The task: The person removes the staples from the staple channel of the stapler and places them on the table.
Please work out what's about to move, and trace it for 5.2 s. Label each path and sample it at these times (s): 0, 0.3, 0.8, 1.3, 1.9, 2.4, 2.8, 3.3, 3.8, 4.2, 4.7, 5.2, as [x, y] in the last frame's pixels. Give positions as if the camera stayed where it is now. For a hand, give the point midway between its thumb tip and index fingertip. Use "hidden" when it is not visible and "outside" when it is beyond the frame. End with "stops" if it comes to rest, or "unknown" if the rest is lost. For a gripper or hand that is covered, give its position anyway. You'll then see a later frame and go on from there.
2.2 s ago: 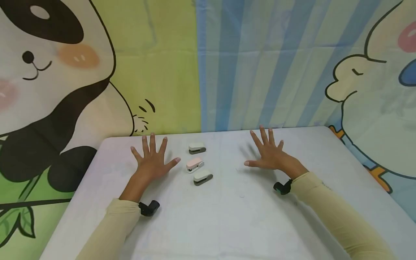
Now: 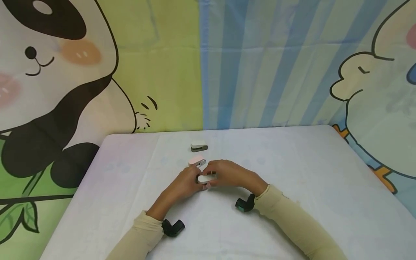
right hand: [203, 181] [202, 183] [204, 177] [211, 178] [214, 177] [201, 181] [202, 184] [202, 185] [202, 184] [202, 183] [206, 182] [204, 175]

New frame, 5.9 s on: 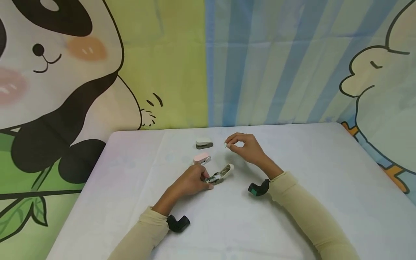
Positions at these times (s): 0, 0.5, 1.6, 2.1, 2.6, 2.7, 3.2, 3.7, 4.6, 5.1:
white and grey mini stapler: [219, 176] [218, 175] [217, 175] [217, 175] [217, 175] [217, 175] [216, 175] [218, 175] [234, 164] [245, 147]
left hand: [208, 184] [209, 183] [209, 184] [209, 183] [209, 184] [209, 184] [209, 184] [209, 184] [227, 173] [238, 153]
right hand: [225, 146] [228, 138] [226, 139] [230, 139] [228, 143] [226, 146] [224, 167] [228, 170] [245, 155] [255, 139]

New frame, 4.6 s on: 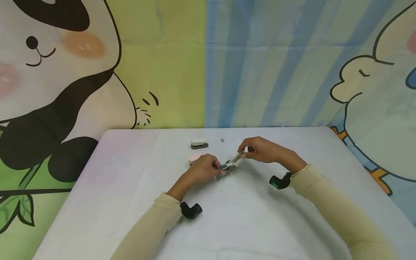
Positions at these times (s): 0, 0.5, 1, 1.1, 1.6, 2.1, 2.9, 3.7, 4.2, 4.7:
white and grey mini stapler: [230, 164] [241, 147] [243, 141] stops
pink mini stapler: [194, 159] [194, 159] [194, 159] [194, 159] [194, 159] [194, 159] [194, 159] [196, 161] [206, 163] [205, 167]
left hand: [222, 173] [233, 154] [235, 145] [236, 145] [236, 144] [234, 138] [200, 143] [195, 165] [204, 169] [200, 173]
right hand: [240, 156] [249, 140] [251, 133] [252, 134] [253, 134] [250, 127] [210, 144] [191, 160] [200, 162] [198, 167]

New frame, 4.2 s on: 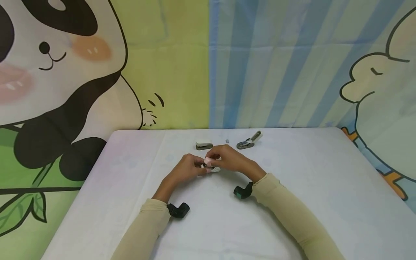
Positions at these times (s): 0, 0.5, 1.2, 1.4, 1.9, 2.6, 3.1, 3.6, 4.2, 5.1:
pink mini stapler: [210, 164] [209, 169] [205, 170] [206, 169] [211, 170] [214, 173] [217, 173] [217, 174] [209, 175] [208, 175]
left hand: [208, 170] [204, 174] [202, 175] [202, 176] stops
right hand: [205, 162] [203, 168] [201, 170] [202, 170] [207, 164] [217, 169] [227, 169] [217, 162] [207, 174] [206, 175]

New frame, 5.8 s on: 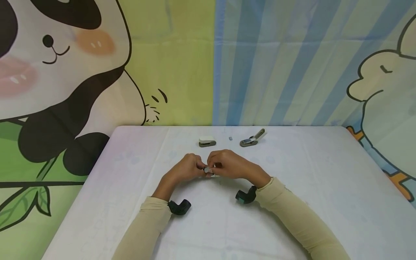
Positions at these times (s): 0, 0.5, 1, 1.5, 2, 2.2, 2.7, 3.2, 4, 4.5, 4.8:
pink mini stapler: [211, 173] [217, 172] [220, 170] stops
small strip of silver staples: [207, 170] [214, 160] [228, 148] stops
right hand: [209, 171] [216, 163] [229, 151] [231, 147] [229, 146] [229, 146] [229, 147] [230, 140] [226, 161] [229, 164] [230, 166]

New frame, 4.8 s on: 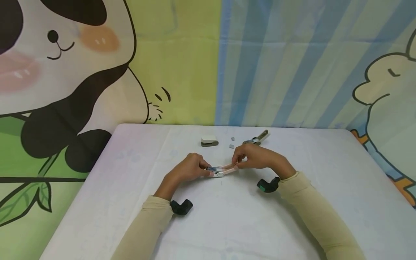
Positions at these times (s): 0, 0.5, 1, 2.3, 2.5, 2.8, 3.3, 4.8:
pink mini stapler: [223, 170] [225, 173] [239, 175] [263, 154] stops
left hand: [211, 173] [214, 175] [230, 180] [252, 160] [252, 161] [246, 153] [219, 137] [206, 150]
right hand: [233, 167] [239, 170] [254, 166] [272, 148] [265, 145] [243, 137] [221, 137] [208, 150]

